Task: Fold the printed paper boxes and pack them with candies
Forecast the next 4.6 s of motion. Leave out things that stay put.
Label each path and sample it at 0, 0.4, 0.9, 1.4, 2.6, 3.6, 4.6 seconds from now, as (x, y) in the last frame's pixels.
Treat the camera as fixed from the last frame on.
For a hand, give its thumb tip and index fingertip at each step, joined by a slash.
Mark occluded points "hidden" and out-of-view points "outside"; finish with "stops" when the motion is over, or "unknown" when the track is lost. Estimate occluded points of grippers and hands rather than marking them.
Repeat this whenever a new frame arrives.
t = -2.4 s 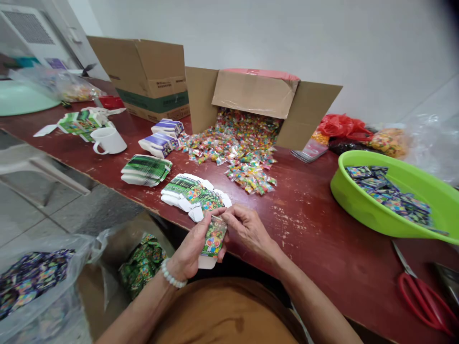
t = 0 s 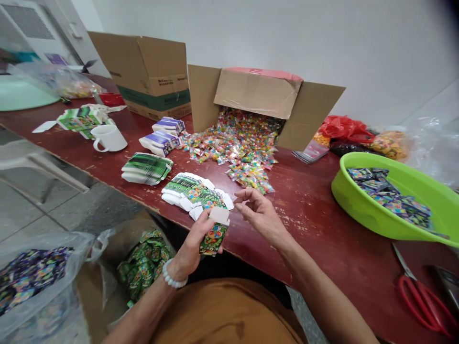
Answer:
green printed paper box: (212, 201) (212, 201) (212, 201) (212, 201) (212, 205) (211, 239) (215, 241)
left hand: (215, 219)/(224, 215) (216, 218)/(223, 216) (208, 211)/(227, 210) (206, 209)/(217, 203) (210, 212)/(206, 206) (210, 247)/(227, 240) (223, 245)/(225, 258)
right hand: (232, 209)/(232, 200) (218, 224)/(217, 221) (216, 221)/(218, 225) (207, 261)/(206, 215) (218, 213)/(223, 199) (217, 225)/(212, 204) (227, 240)/(226, 235)

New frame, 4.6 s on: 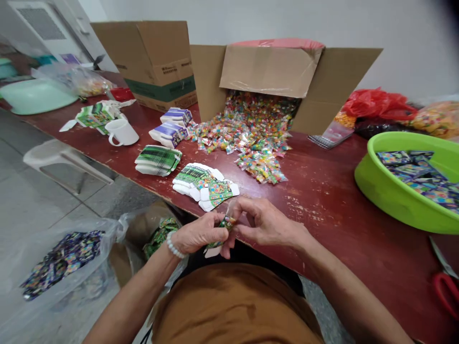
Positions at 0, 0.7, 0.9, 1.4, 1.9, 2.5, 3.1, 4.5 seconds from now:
green printed paper box: (221, 229) (229, 212) (228, 214) (229, 225) (223, 226) (224, 226) (218, 248) (225, 227)
small clear candy packet: hidden hidden hidden hidden hidden hidden (271, 169) (227, 213)
left hand: (231, 234)/(234, 245) (233, 215)/(228, 204) (229, 216)/(217, 197) (227, 208)/(226, 212) (224, 201)/(237, 206) (223, 199)/(239, 200) (219, 235)/(218, 228) (229, 234)/(236, 210)
right hand: (235, 228)/(235, 223) (234, 207)/(236, 209) (234, 208)/(239, 198) (233, 205)/(237, 205) (232, 209)/(229, 211) (230, 209)/(232, 215) (271, 168)/(273, 164) (238, 214)/(231, 213)

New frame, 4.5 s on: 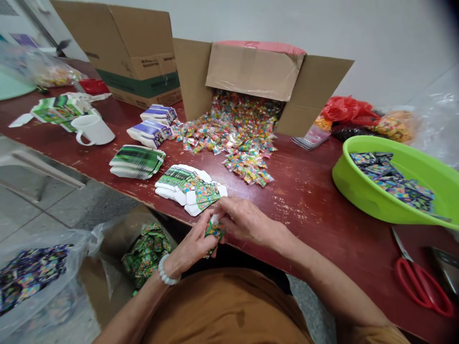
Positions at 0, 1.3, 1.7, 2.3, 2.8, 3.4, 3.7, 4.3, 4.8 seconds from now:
green printed paper box: (213, 234) (209, 239) (210, 237) (199, 234) (146, 243) hidden hidden hidden hidden
left hand: (218, 241)/(225, 215) (210, 207)/(225, 205) (207, 206)/(226, 205) (198, 211)/(208, 198) (144, 228)/(148, 219) (171, 212)/(170, 201) (193, 202)/(192, 187) (202, 203)/(201, 187) (203, 207)/(203, 187)
right hand: (227, 219)/(219, 219) (217, 225)/(217, 228) (213, 219)/(219, 221) (197, 250)/(191, 213) (204, 214)/(206, 192) (213, 197)/(215, 183) (217, 193)/(213, 185) (219, 195)/(214, 189) (224, 198)/(221, 198)

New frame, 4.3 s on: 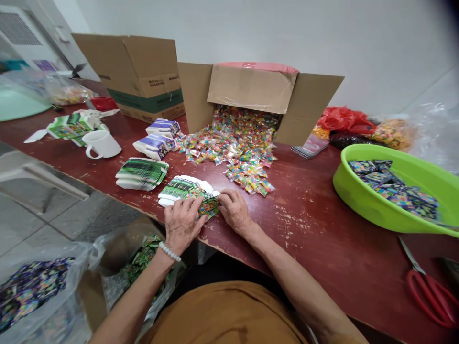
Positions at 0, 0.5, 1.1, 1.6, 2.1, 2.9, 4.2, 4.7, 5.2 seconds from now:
green printed paper box: (207, 205) (208, 207) (212, 255) (216, 251) (224, 245) (216, 264) (226, 242) (221, 246) (225, 242)
left hand: (204, 213)/(203, 198) (205, 217)/(205, 197) (219, 254)/(229, 262) (207, 260)/(240, 255) (224, 249)/(248, 247) (230, 251)/(234, 262) (223, 226)/(225, 224) (220, 219)/(233, 229) (217, 215)/(237, 228)
right hand: (221, 205)/(216, 199) (226, 208)/(223, 208) (222, 234)/(208, 235) (226, 239)/(223, 196) (226, 235)/(225, 224) (231, 244)/(230, 238) (231, 219)/(232, 213) (230, 228)/(225, 228) (228, 220)/(230, 221)

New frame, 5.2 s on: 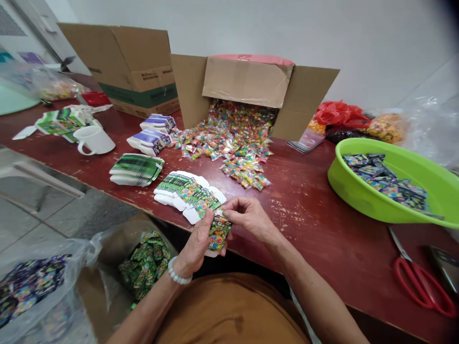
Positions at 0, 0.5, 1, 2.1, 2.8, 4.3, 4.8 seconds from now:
green printed paper box: (218, 234) (218, 234) (188, 271) (208, 239) (210, 240) hidden hidden
green printed paper box: (203, 203) (203, 203) (203, 203) (203, 203) (203, 203) (204, 204) (207, 245)
left hand: (211, 209)/(232, 222) (221, 216)/(226, 212) (191, 268)/(195, 255) (208, 214)/(221, 219) (203, 208)/(224, 210) (205, 214)/(200, 199) (210, 245)/(228, 241)
right hand: (222, 214)/(225, 214) (234, 205)/(229, 205) (264, 182)/(267, 185) (220, 219)/(221, 209) (213, 221)/(214, 226) (217, 202)/(222, 197) (214, 213)/(214, 214)

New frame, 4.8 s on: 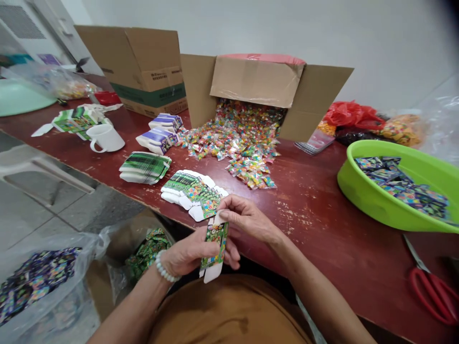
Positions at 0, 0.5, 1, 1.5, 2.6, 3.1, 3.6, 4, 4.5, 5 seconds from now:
green printed paper box: (214, 245) (219, 245) (222, 223) (222, 237) (222, 240) (220, 240) (216, 260) (187, 273) (215, 240) (214, 242)
small clear candy packet: hidden hidden hidden (270, 183) (270, 183) (270, 183) (269, 181) (274, 181) (229, 225) (220, 231)
left hand: (218, 245)/(235, 242) (221, 245)/(232, 239) (226, 227)/(213, 204) (220, 222)/(220, 219) (221, 215)/(233, 232) (216, 211)/(231, 213) (220, 244)/(219, 240) (190, 274)/(195, 266) (220, 250)/(226, 227) (215, 227)/(224, 224)
right hand: (221, 213)/(221, 213) (224, 232)/(219, 206) (229, 212)/(232, 205) (228, 215)/(231, 213) (225, 217)/(226, 219) (222, 228)/(219, 225) (268, 180)/(271, 176) (275, 182)/(276, 184) (233, 224)/(224, 221) (231, 213)/(233, 203)

